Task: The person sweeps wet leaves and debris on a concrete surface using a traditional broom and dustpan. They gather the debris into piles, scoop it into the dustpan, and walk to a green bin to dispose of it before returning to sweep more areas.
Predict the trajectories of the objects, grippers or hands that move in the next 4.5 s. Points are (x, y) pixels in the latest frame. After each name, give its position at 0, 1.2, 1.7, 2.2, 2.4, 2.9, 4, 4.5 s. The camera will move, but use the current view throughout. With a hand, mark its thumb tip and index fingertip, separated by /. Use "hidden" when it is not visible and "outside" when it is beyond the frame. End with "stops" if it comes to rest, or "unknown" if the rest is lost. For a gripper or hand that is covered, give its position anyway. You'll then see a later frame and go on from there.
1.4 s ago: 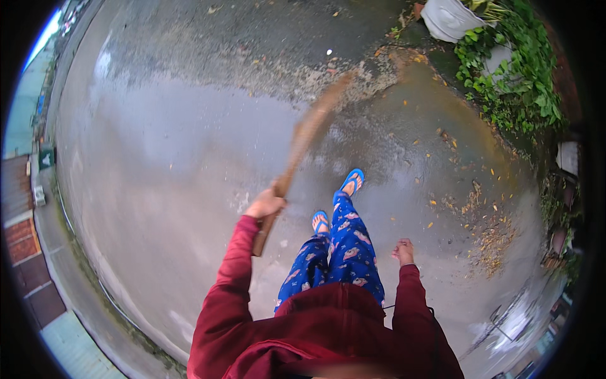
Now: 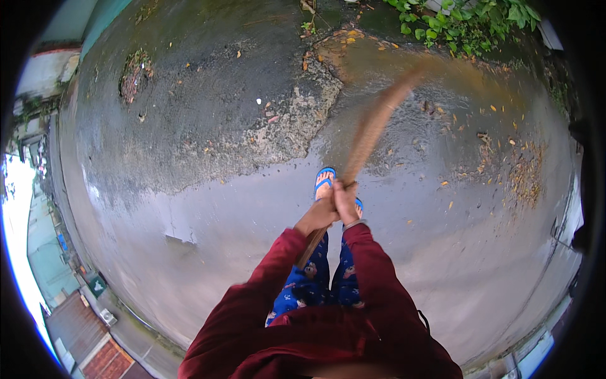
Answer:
brown stick broom: (360, 153) (325, 101) (337, 84) (352, 81) (366, 101) (386, 98) (464, 191) (378, 211)
left hand: (340, 216)/(331, 189) (298, 141)/(297, 120) (332, 118)/(326, 99) (347, 116)/(341, 94) (332, 131)/(335, 113) (395, 138)/(385, 114) (450, 237)/(448, 225) (395, 255)/(394, 249)
right hand: (336, 180)/(347, 182) (303, 117)/(300, 123) (326, 95)/(321, 102) (345, 92)/(338, 96) (342, 113)/(338, 117) (384, 116)/(377, 119) (445, 215)/(445, 215) (378, 247)/(376, 246)

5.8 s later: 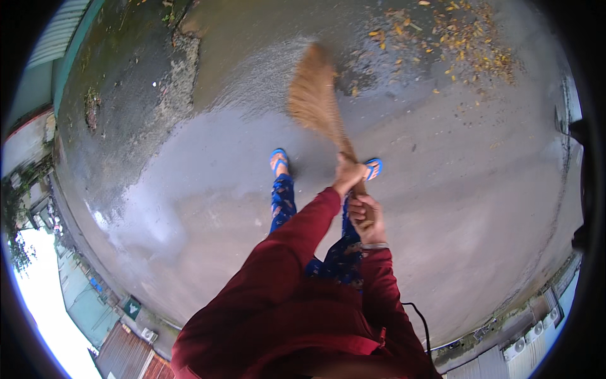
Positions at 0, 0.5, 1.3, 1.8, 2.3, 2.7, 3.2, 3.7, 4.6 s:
brown stick broom: (330, 123) (318, 143) (442, 93) (393, 44) (472, 42) outside (456, 3) outside outside
left hand: (358, 171)/(344, 161) (340, 199)/(337, 200) (427, 147)/(421, 151) (403, 91)/(398, 93) (466, 84)/(455, 71) (347, 17)/(345, 22) (453, 39)/(438, 22) (328, 5)/(329, 7) outside
right hand: (357, 196)/(356, 195) (339, 238)/(336, 240) (415, 181)/(412, 180) (423, 103)/(421, 105) (449, 93)/(448, 94) (366, 14)/(365, 19) (450, 33)/(452, 38) (412, 17)/(404, 24) (463, 30)/(461, 30)

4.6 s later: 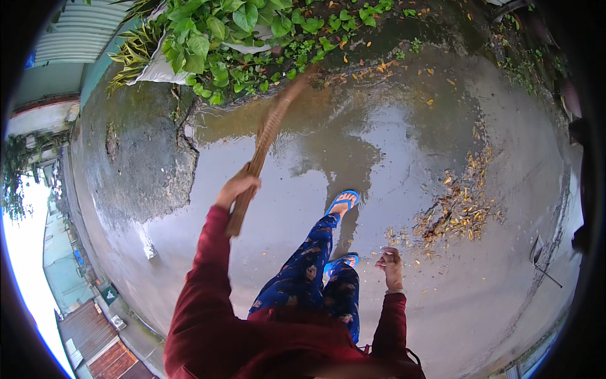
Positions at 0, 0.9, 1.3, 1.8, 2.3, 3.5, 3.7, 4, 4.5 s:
brown stick broom: (264, 142) (334, 154) (321, 129) (341, 120) (365, 108) (411, 91) (435, 111) (457, 176) (349, 132)
left hand: (264, 182)/(263, 168) (307, 200)/(307, 172) (311, 174)/(308, 156) (335, 164)/(335, 158) (363, 148)/(359, 146) (402, 128)/(396, 105) (433, 148)/(423, 125) (435, 196)/(442, 172) (341, 170)/(339, 169)
right hand: (384, 255)/(384, 251) (369, 261)/(370, 256) (381, 270)/(382, 265) (379, 267)/(379, 262) (381, 265)/(381, 260) (366, 277)/(365, 274) (355, 303)/(356, 299) (357, 284)/(355, 282) (355, 280)/(355, 275)

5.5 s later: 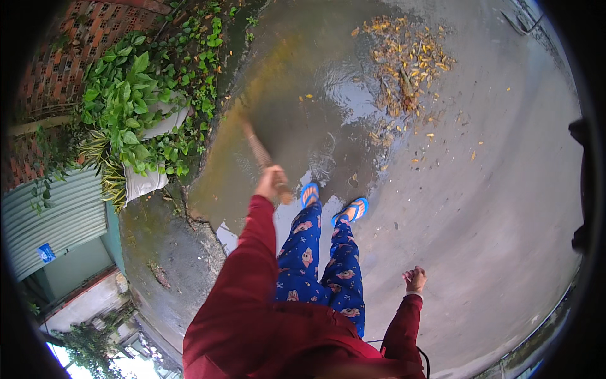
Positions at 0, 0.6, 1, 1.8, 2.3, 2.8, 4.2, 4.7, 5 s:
brown stick broom: (260, 153) (349, 161) (376, 149) (342, 202) (349, 186) (352, 186) (449, 218) (451, 294) (442, 194)
left hand: (280, 169)/(283, 172) (346, 219)/(342, 199) (365, 189)/(366, 187) (302, 203)/(308, 199) (300, 200)/(319, 176) (308, 211)/(314, 202) (275, 134)/(287, 122) (227, 163)/(235, 152) (236, 155)/(247, 145)
right hand: (416, 267)/(415, 267) (391, 246)/(389, 244) (375, 265)/(365, 257) (274, 184)/(273, 184) (261, 193)/(261, 193) (275, 217)/(273, 219) (403, 259)/(401, 259) (437, 273)/(436, 273) (384, 196)/(385, 201)

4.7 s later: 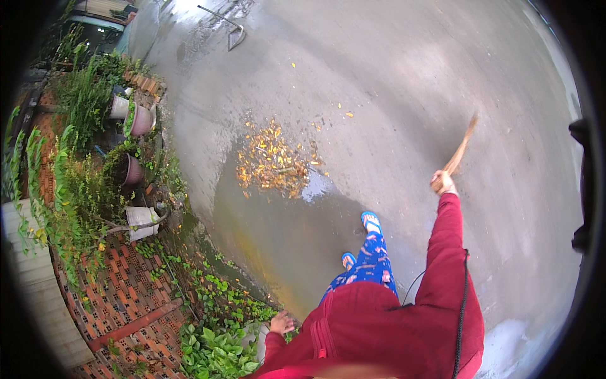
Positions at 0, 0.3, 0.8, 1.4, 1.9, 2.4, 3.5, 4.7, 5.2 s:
brown stick broom: (458, 154) (363, 167) (386, 112) (363, 116) (315, 59) (331, 33) (239, 57) (213, 77) (164, 108)
left hand: (287, 318)/(286, 311) (284, 312)/(284, 303) (271, 252)/(270, 243) (272, 241)/(272, 234) (279, 203)/(277, 197) (320, 285)/(318, 278) (305, 173)/(301, 172) (336, 127)/(337, 128) (202, 131)/(199, 135)
right hand: (434, 174)/(433, 175) (351, 224)/(359, 220) (409, 171)/(409, 175) (363, 167)/(369, 164) (364, 81)/(368, 82) (337, 62)/(339, 60) (259, 62)/(261, 63) (237, 66)/(238, 65) (180, 80)/(182, 78)

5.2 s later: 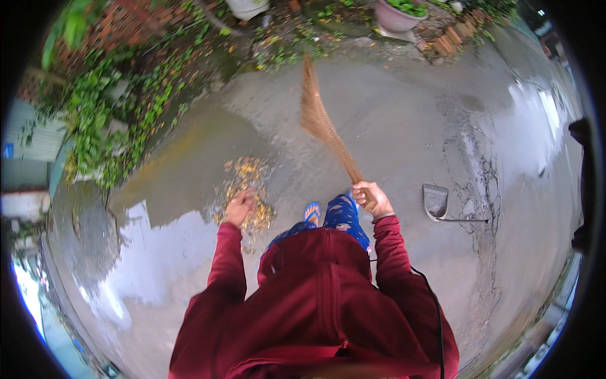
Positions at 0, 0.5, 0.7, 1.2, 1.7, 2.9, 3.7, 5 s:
brown stick broom: (329, 133) (429, 86) (407, 78) (370, 61) (350, 62) (290, 50) (266, 68) (288, 177)
left hand: (250, 204)/(251, 192) (264, 258)/(263, 257) (259, 259)/(257, 258) (279, 231)/(276, 227) (302, 264)/(295, 259) (321, 248)/(315, 243) (300, 252)/(296, 248) (326, 289)/(322, 282)
right hand: (357, 186)/(361, 188) (418, 100)/(420, 101) (389, 103)/(391, 103) (406, 102)/(404, 99) (388, 88)/(389, 88) (324, 72)/(325, 71) (295, 90)/(295, 87) (341, 196)/(342, 193)

